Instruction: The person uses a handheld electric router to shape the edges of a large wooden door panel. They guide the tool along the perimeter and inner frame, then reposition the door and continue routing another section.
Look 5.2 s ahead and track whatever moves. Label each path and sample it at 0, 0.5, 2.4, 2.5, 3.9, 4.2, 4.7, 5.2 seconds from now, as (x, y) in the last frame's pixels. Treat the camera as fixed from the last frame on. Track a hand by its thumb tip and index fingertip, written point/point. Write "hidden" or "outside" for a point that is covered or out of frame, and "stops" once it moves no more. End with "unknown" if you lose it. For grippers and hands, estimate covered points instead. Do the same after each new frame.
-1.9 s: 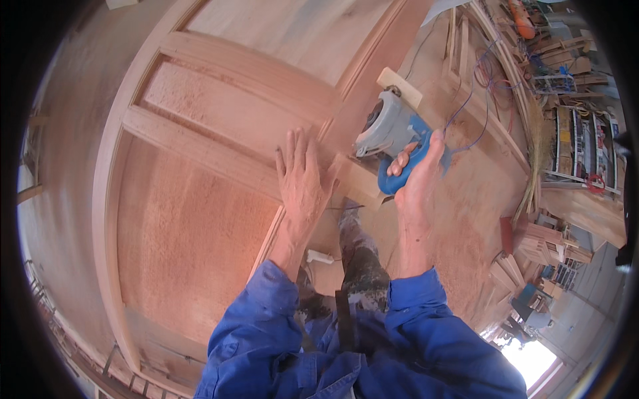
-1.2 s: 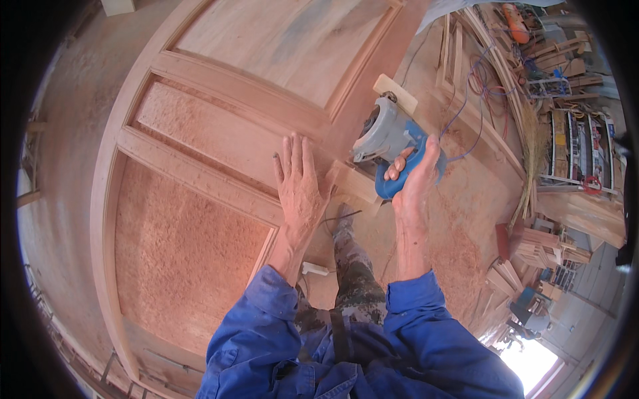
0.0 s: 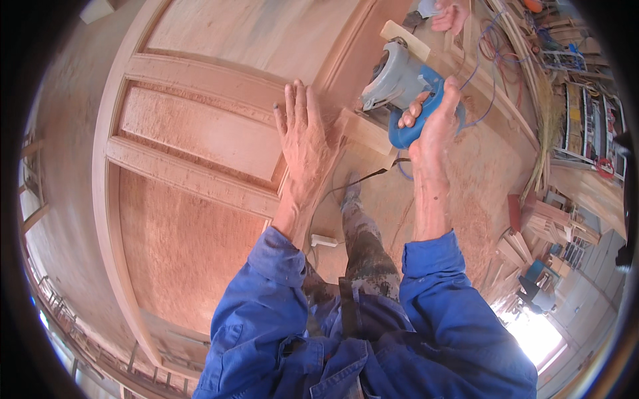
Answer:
blue and grey electric router with wooden guide: (402, 92) (412, 79) (423, 38) (425, 37) (433, 12) (434, 11) (437, 3) outside
large wooden panel door: (200, 150) hidden (198, 124) (199, 123) (200, 111) (199, 106) (204, 95) (203, 91)
right hand: (453, 79)/(426, 102) (458, 72)/(431, 92) (472, 36)/(446, 53) (472, 35)/(446, 52) (474, 10)/(453, 24) (472, 8)/(452, 21) (472, 3)/(452, 16) (475, 0)/(455, 11)

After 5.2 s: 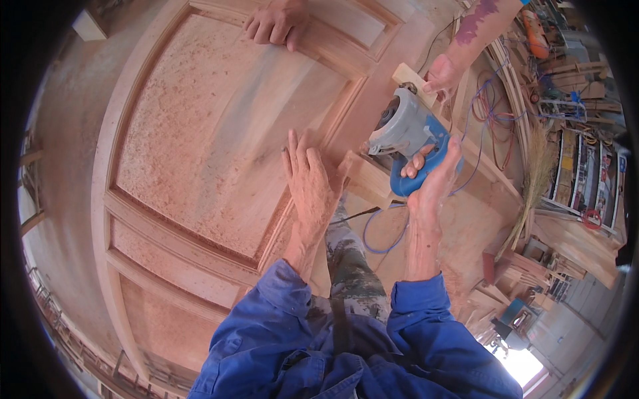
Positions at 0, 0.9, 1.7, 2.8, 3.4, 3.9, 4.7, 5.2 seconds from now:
blue and grey electric router with wooden guide: (408, 135) (426, 103) (433, 82) hidden (441, 57) (444, 50) (450, 36) (460, 15)
large wooden panel door: (172, 267) (175, 260) (181, 251) (189, 251) (185, 237) (190, 226) (207, 206) (224, 215)
left hand: (346, 161)/(318, 154) (363, 130)/(336, 117) (375, 106)/(342, 78) (385, 90)/(359, 60) (394, 77)/(369, 56) (395, 71)/(373, 48) (405, 51)/(378, 20) (416, 16)/outside
right hand: (459, 137)/(428, 152) (471, 103)/(443, 120) (473, 81)/(448, 96) unknown

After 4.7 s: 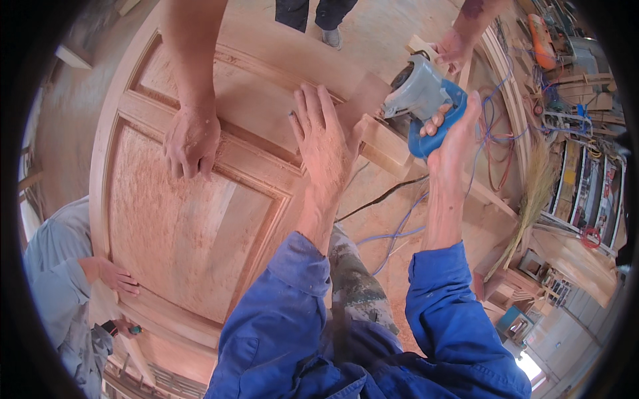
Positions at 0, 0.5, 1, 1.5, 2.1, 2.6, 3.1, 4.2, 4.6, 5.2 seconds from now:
blue and grey electric router with wooden guide: (420, 99) (442, 58) (480, 128) (473, 200) (476, 244) (472, 235) (462, 224) (468, 313) (459, 326) (444, 390)
large wooden panel door: (175, 329) (186, 334) (185, 326) (191, 335) (187, 318) stops
left hand: (360, 122)/(322, 88) (381, 63)/(347, 31) (317, 209)/(294, 179) (313, 202)/(294, 175) (311, 278)/(294, 257) (302, 345)/(300, 345) (347, 350)/(345, 347) outside outside outside
right hand: (475, 94)/(446, 107) (485, 43)/(460, 54) (510, 123)/(495, 123) (506, 197)/(489, 197) (511, 241)/(496, 243) (506, 227)/(493, 232) (497, 210)/(484, 216) (509, 295)/(494, 311) (506, 305)/(495, 323) (477, 386)/(467, 394)

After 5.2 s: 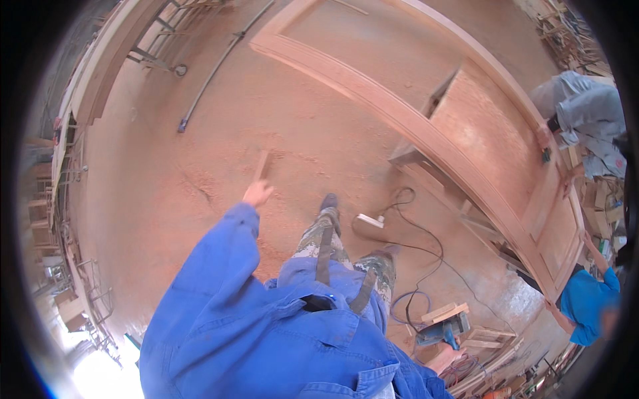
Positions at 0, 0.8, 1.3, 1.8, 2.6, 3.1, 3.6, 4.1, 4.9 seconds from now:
blue and grey electric router with wooden guide: (445, 325) (285, 303) (231, 255) (271, 213) (299, 214) (275, 219) (280, 220) (290, 219) (290, 219)
large wooden panel door: (534, 195) (546, 206) (548, 198) (537, 203) (471, 86) (440, 81) (431, 57) (525, 184) (507, 156)
left hand: (277, 188)/(274, 186) (338, 73)/(351, 58) (358, 91)/(382, 76) (364, 85)/(387, 66) (376, 58)/(388, 43) (386, 67)/(401, 55) (381, 57)/(396, 48) (368, 84)/(389, 65) (350, 56)/(340, 57)
right hand: (461, 345)/(454, 343) (277, 338)/(281, 324) (205, 278)/(216, 271) (249, 232)/(263, 226) (287, 231)/(292, 225) (266, 232)/(268, 229) (256, 226)/(260, 224) (318, 147)/(318, 139) (331, 68)/(332, 60)

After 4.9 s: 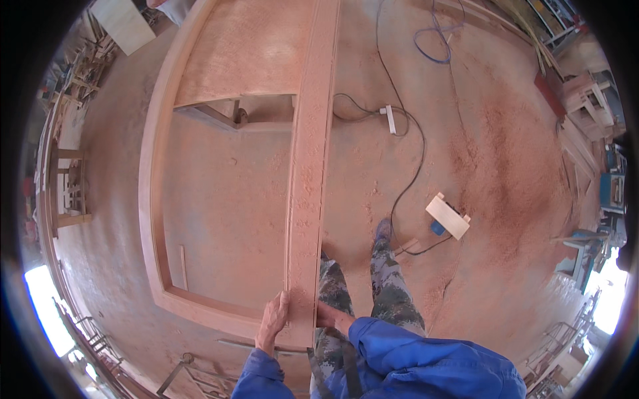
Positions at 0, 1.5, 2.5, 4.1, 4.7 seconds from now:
large wooden panel door: (265, 30) (229, 69) outside hidden (413, 55)
left hand: (283, 292)/(286, 300) (348, 179)/(347, 192) (295, 298)/(298, 301) (561, 315)/(539, 311) (388, 270)/(399, 266)
right hand: (301, 297)/(288, 303) (428, 174)/(428, 177) (327, 259)/(310, 272) (585, 271)/(566, 262) (429, 243)/(402, 243)

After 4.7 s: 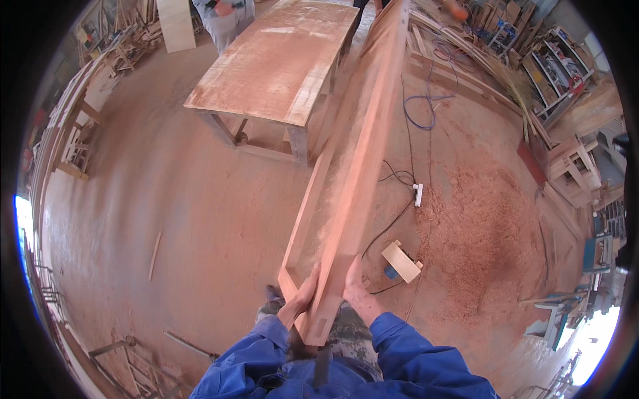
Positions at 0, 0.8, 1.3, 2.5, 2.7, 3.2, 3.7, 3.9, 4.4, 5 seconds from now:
large wooden panel door: (364, 105) (346, 122) (339, 126) (331, 134) (320, 161) (336, 142) (338, 128) (335, 138) (307, 217) (322, 170)
left hand: (319, 264)/(334, 271) (284, 257)/(297, 263) (285, 257)/(300, 267) (277, 280)/(271, 267) (274, 280)/(272, 270) (288, 284)/(280, 271) (283, 292)/(278, 281) (276, 297)/(274, 285) (229, 306)/(229, 302) (210, 366)/(214, 371)
right hand: (359, 252)/(339, 251) (312, 250)/(307, 249) (311, 251)/(304, 251) (296, 237)/(294, 240) (299, 221)/(299, 228) (315, 218)/(321, 226) (296, 244)/(301, 245) (285, 266)/(294, 265) (273, 300)/(284, 297) (299, 354)/(303, 359)

